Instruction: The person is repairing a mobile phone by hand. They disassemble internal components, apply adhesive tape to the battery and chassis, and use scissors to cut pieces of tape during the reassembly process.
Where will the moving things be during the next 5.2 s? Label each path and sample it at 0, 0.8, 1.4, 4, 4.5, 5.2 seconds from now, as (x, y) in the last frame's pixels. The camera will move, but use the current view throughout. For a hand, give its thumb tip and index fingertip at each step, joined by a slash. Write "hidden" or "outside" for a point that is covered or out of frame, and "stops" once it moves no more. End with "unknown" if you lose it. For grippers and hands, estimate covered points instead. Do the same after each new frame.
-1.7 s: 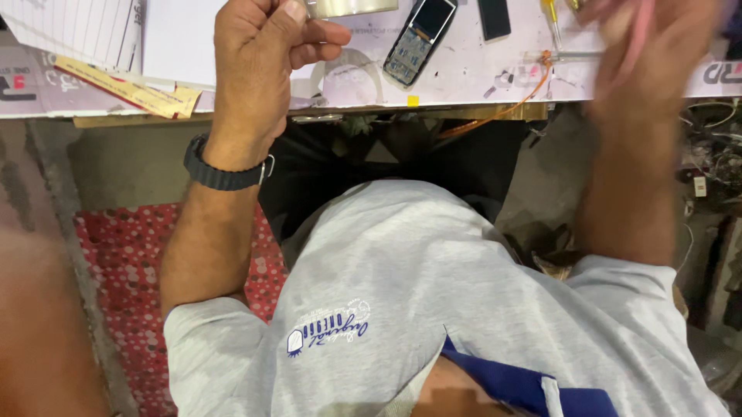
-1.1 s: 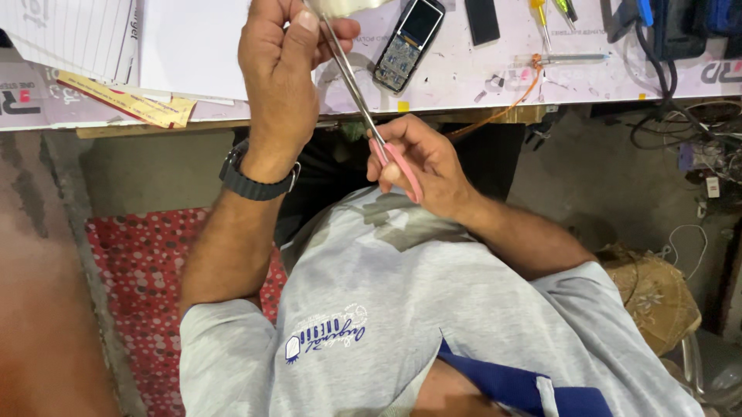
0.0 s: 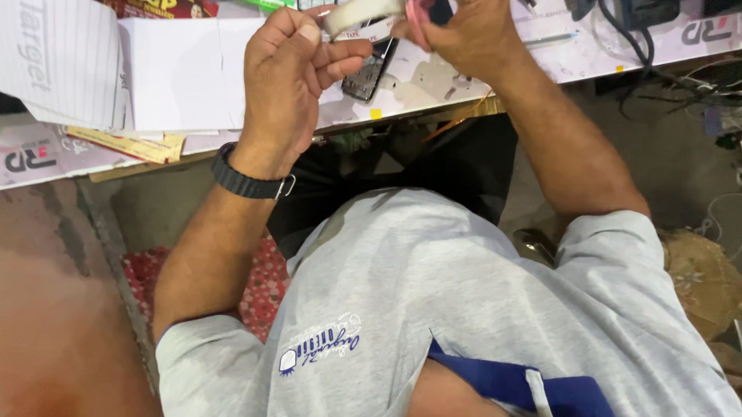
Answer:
roll of clear adhesive tape: (363, 17) outside outside hidden (379, 15) (379, 2)
pink-handled scissors: (417, 21) (377, 87) (459, 38) hidden outside outside
left hand: (306, 23)/(326, 27) (307, 1)/(319, 9) outside (314, 100)/(311, 98) (303, 78)/(306, 63) (304, 112)/(300, 77)
right hand: (402, 24)/(416, 13) (386, 114)/(379, 108) (446, 30)/(448, 5) unknown

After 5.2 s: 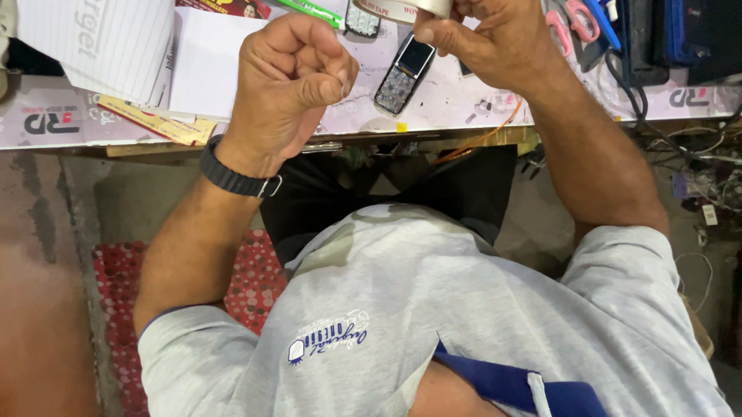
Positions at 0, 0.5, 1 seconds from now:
roll of clear adhesive tape: (406, 8) (402, 12) outside
left hand: (333, 88)/(333, 57) (330, 61)/(342, 71) (394, 142)/(408, 138)
right hand: (422, 29)/(431, 32) (422, 27)/(429, 32) (426, 10)/(437, 8)

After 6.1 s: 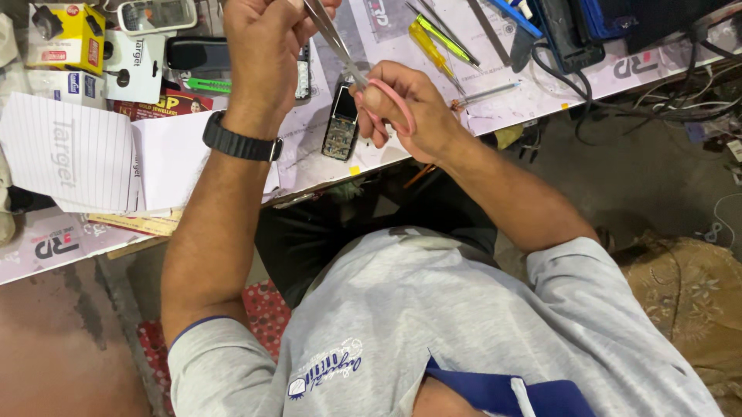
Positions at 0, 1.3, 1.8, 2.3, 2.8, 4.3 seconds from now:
pink-handled scissors: (362, 81) (364, 82) (345, 53) (343, 50) (341, 48) (473, 60)
left hand: outside outside outside outside/(295, 12) outside/(296, 13) (253, 78)/(259, 70)
right hand: (370, 90)/(364, 100) (375, 97)/(369, 101) (343, 56)/(347, 73) (350, 51)/(348, 69) (351, 47)/(342, 66) (321, 80)/(326, 78)

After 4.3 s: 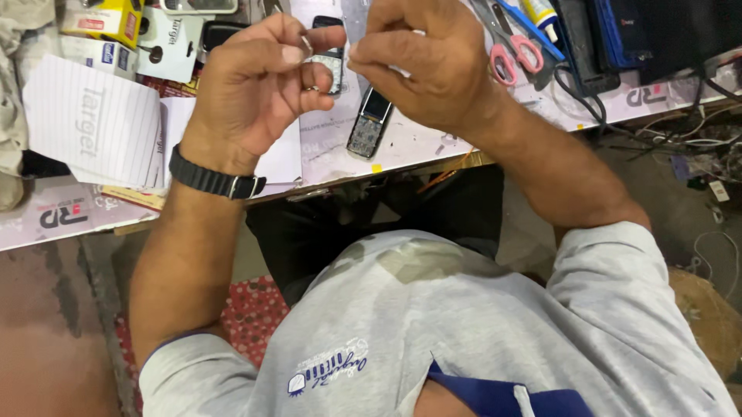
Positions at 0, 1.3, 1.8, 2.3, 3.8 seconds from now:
black disassembled mobile phone: (371, 120) (371, 120) (366, 102) (371, 108) (354, 105)
left hand: (290, 51)/(296, 44) (328, 61)/(334, 72) (365, 123)/(348, 91) (371, 127)/(355, 99) (346, 100)/(362, 71)

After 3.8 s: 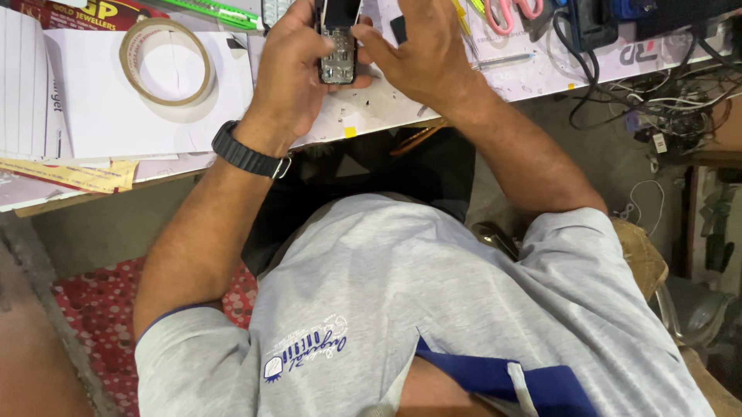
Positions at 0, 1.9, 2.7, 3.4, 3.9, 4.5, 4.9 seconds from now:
black disassembled mobile phone: (339, 41) (352, 71) (356, 76) (343, 78) stops
left hand: (326, 33)/outside (339, 102)/(336, 62) (348, 107)/(332, 82) (352, 111)/(333, 73) stops

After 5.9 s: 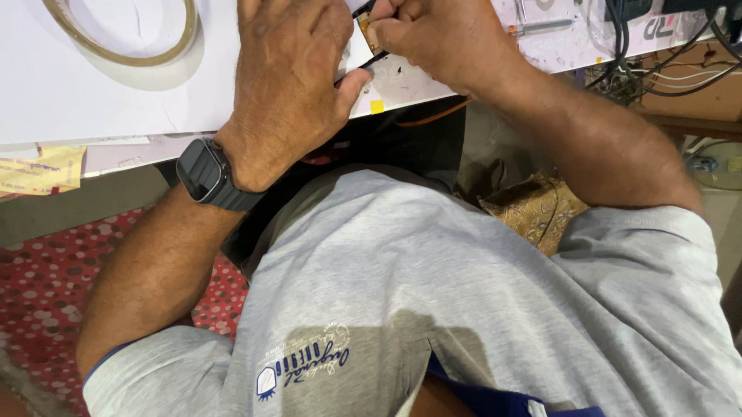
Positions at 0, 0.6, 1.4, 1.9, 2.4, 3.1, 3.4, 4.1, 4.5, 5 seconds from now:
right hand: (372, 29)/(379, 36) (383, 39)/(406, 14) (372, 37)/(403, 22) (371, 29)/(398, 20) (382, 33)/(402, 8) (415, 62)/(380, 40) (415, 67)/(386, 46) (412, 63)/(387, 43) (412, 67)/(380, 41) (409, 55)/(383, 36)

